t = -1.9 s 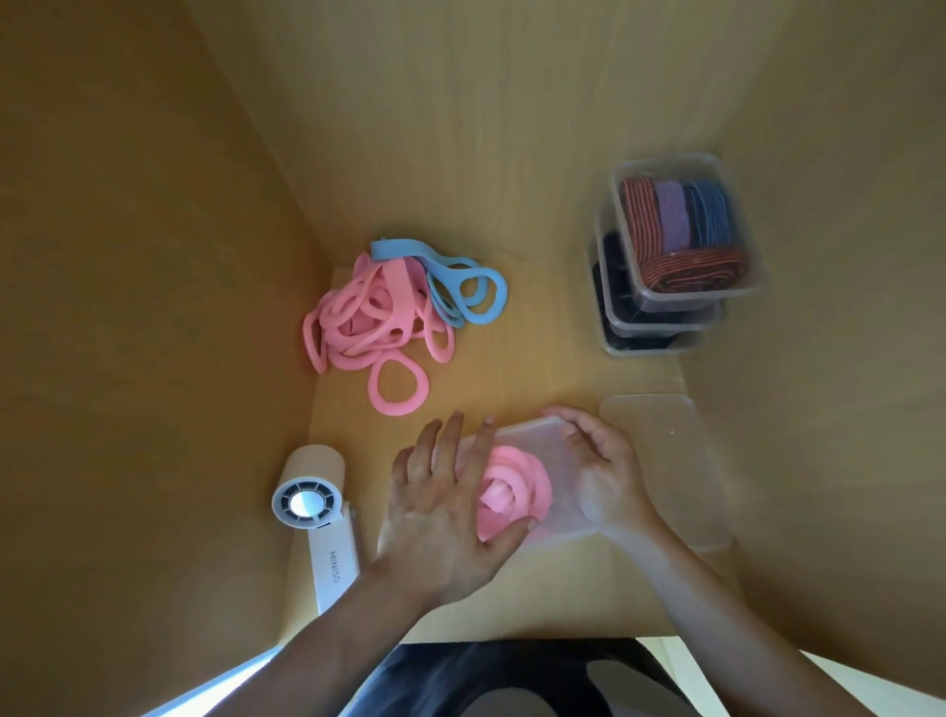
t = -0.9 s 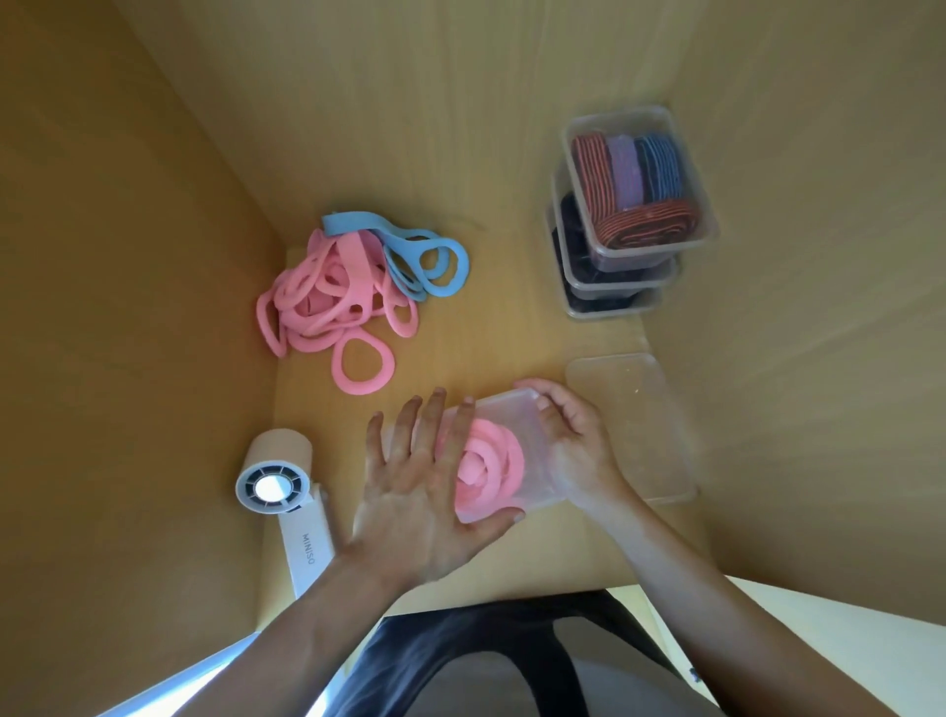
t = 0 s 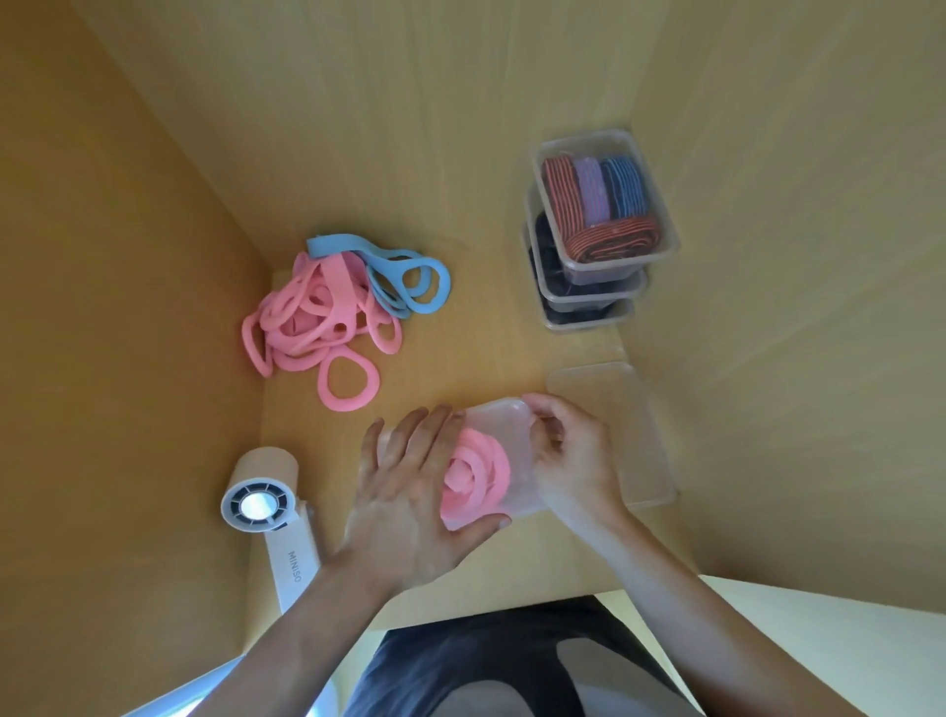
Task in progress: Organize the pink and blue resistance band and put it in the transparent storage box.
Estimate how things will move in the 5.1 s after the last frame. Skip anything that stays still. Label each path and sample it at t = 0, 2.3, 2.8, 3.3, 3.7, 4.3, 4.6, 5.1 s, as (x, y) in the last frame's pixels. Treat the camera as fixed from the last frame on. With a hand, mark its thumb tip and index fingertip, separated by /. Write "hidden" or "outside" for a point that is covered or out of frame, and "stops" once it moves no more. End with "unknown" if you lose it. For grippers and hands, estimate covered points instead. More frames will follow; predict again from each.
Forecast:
transparent storage box: (488, 461) hidden (450, 453) (437, 434) (450, 386) (512, 304) (582, 210) (632, 182)
coiled pink resistance bands: (473, 476) hidden (460, 452) (441, 443) (439, 390) (515, 306) (583, 214) (630, 179)

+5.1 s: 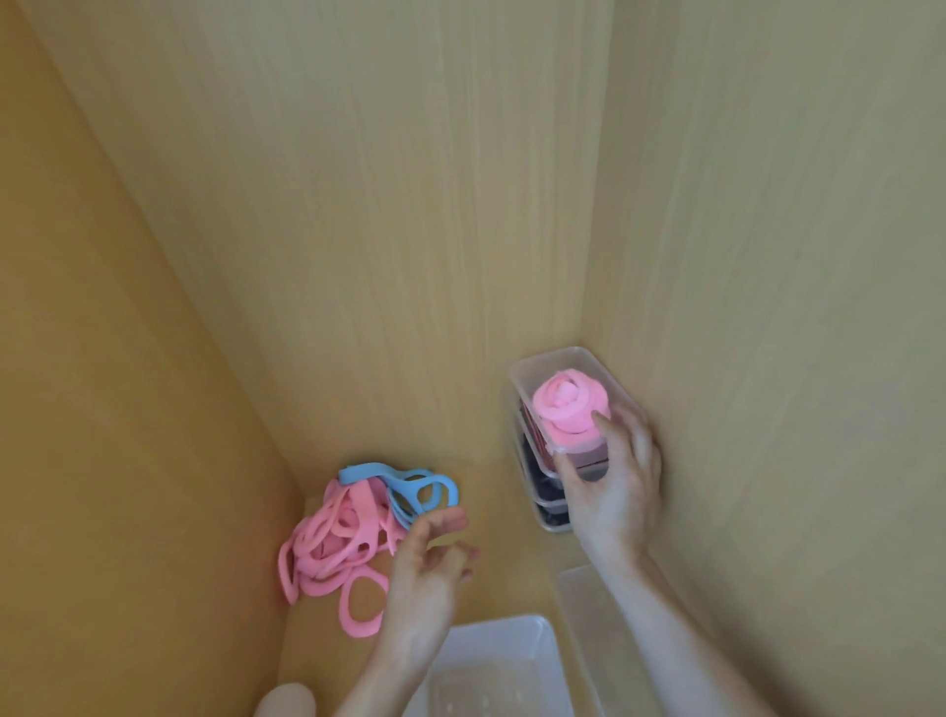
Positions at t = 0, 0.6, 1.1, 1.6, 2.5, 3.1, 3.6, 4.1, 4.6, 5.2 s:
bunch of pink figure-eight resistance bands: (340, 537) (340, 537) (340, 537) (330, 518) (367, 369) (405, 387) (382, 391) (376, 380) (377, 396) (410, 379)
left hand: (453, 554)/(465, 520) (378, 694)/(389, 647) outside/(359, 714) outside/(314, 678) (352, 560)/(354, 527) (297, 426)/(311, 436) (270, 338)/(299, 340) (313, 290)/(336, 294) (311, 303)/(345, 301) (329, 558)/(333, 555)
right hand: (555, 458)/(592, 417) (538, 571)/(543, 535) (372, 572)/(340, 534) (343, 481)/(338, 484) (344, 286)/(345, 309) (375, 331)/(360, 327) (365, 320)/(351, 318) (364, 306)/(350, 297) (375, 303)/(369, 299) (375, 297)/(369, 285)

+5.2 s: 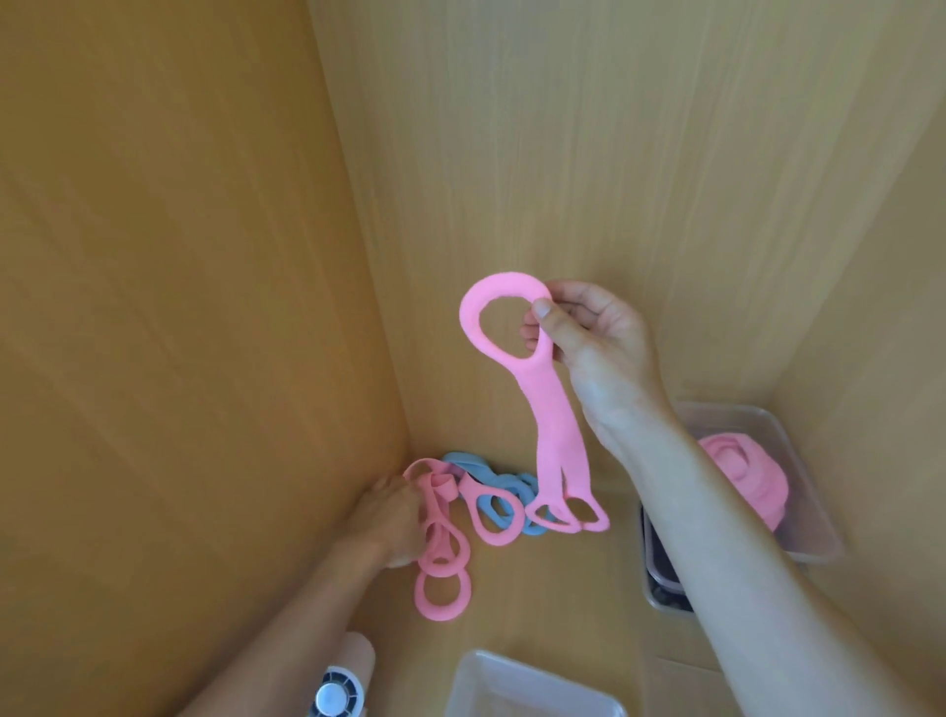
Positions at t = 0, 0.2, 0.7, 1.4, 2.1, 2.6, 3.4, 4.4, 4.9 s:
bunch of pink figure-eight resistance bands: (547, 407) (543, 404) (530, 411) (498, 416) (504, 415) (512, 409) (534, 372) (518, 416) (545, 383)
left hand: (420, 532)/(424, 530) (438, 588)/(442, 565) (425, 500)/(436, 509) (423, 308)/(463, 308) (497, 282)/(504, 285) (504, 264)/(502, 267) (547, 219)/(543, 217) (527, 271)/(539, 239) (558, 426)/(586, 407)
right hand: (535, 307)/(533, 294) (533, 311)/(536, 296) (527, 307)/(525, 292) (506, 318)/(500, 310) (523, 317)/(530, 297) (541, 494)/(548, 501) (527, 485)/(539, 491) (536, 230)/(539, 237) (569, 140)/(583, 159)

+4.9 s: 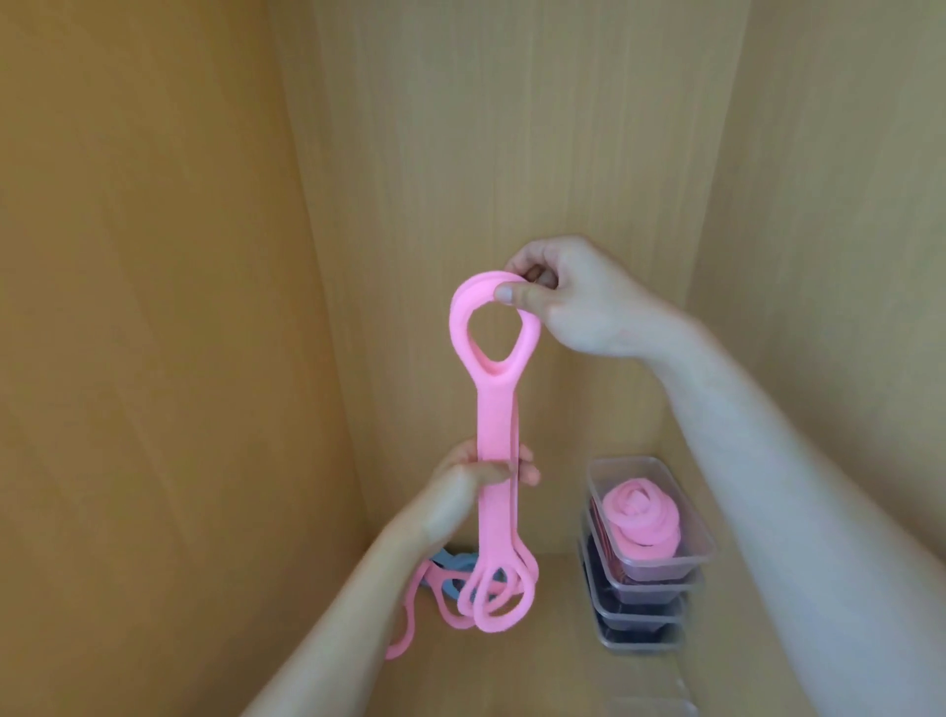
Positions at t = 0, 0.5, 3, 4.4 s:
bunch of pink figure-eight resistance bands: (497, 444) (511, 440) (534, 582) (526, 656)
left hand: (509, 477)/(526, 462) (503, 470)/(516, 472) (467, 491)/(483, 491) (495, 633)/(497, 599)
right hand: (496, 289)/(505, 299) (554, 273)/(560, 293) (555, 584)/(550, 570) (524, 624)/(523, 586)

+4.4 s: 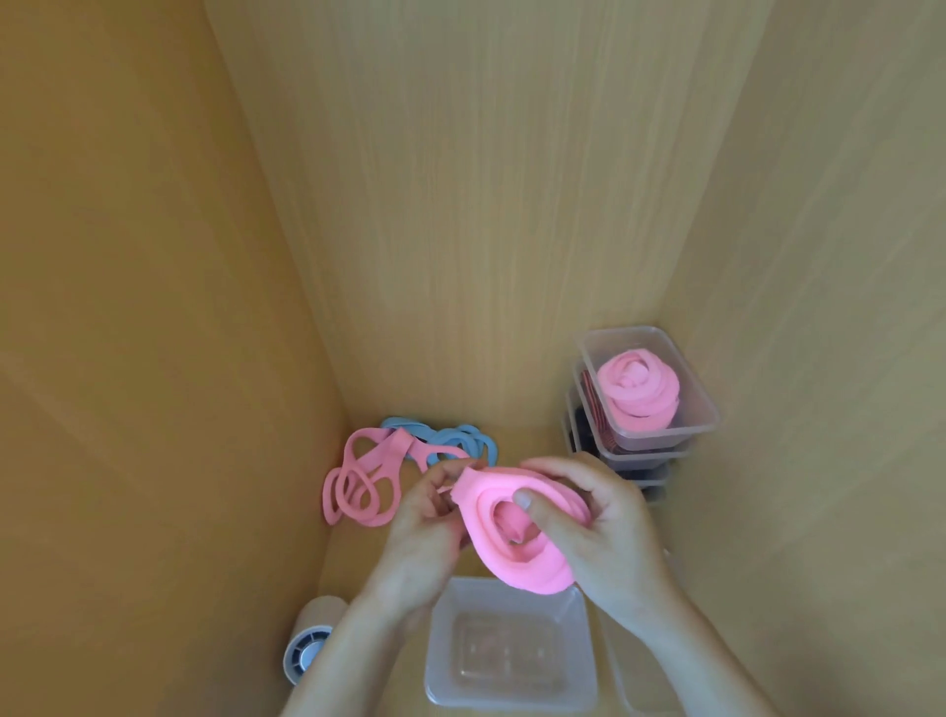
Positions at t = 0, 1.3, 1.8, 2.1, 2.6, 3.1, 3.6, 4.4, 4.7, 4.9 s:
bunch of pink figure-eight resistance bands: (520, 528) (518, 538) (514, 555) (513, 564) (510, 634) (490, 649) (501, 650) (514, 633) stops
transparent box lid: (636, 665) (636, 665) (636, 665) (636, 665) (636, 665) (636, 665) (636, 665) (636, 665) (594, 605) (565, 612)
left hand: (486, 506)/(487, 474) (524, 549)/(544, 507) unknown
right hand: (520, 500)/(520, 464) (528, 499)/(521, 484) unknown

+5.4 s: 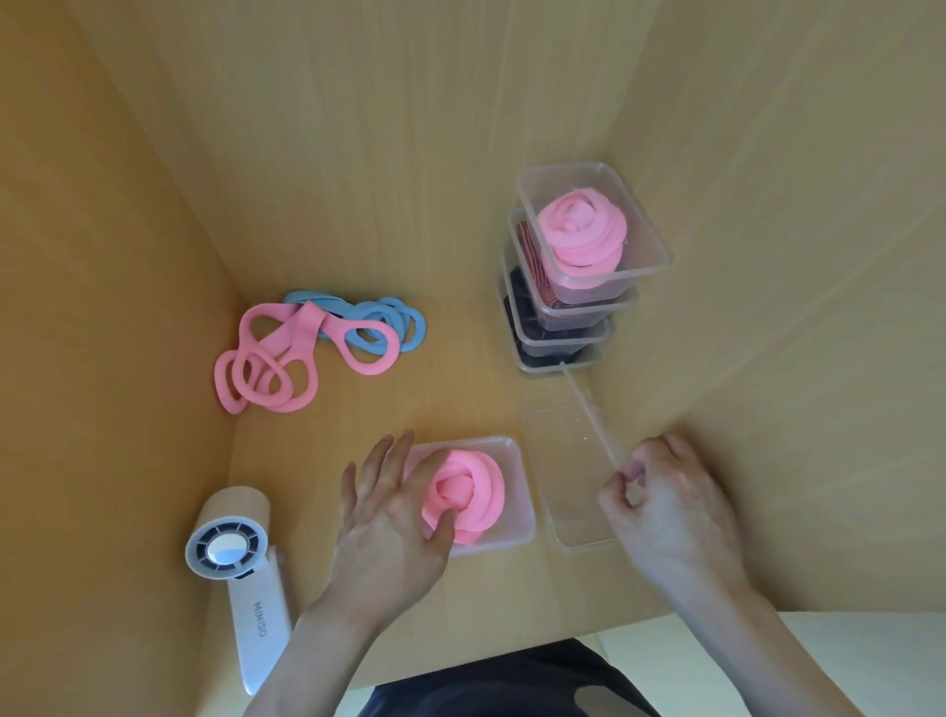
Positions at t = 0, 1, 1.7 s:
transparent box lid: (599, 444) (428, 472) (431, 488)
left hand: (448, 506)/(442, 446) (354, 481)/(364, 495) (363, 511)/(388, 457)
right hand: (621, 486)/(636, 487) (517, 430)/(512, 430) (498, 444)/(490, 439)

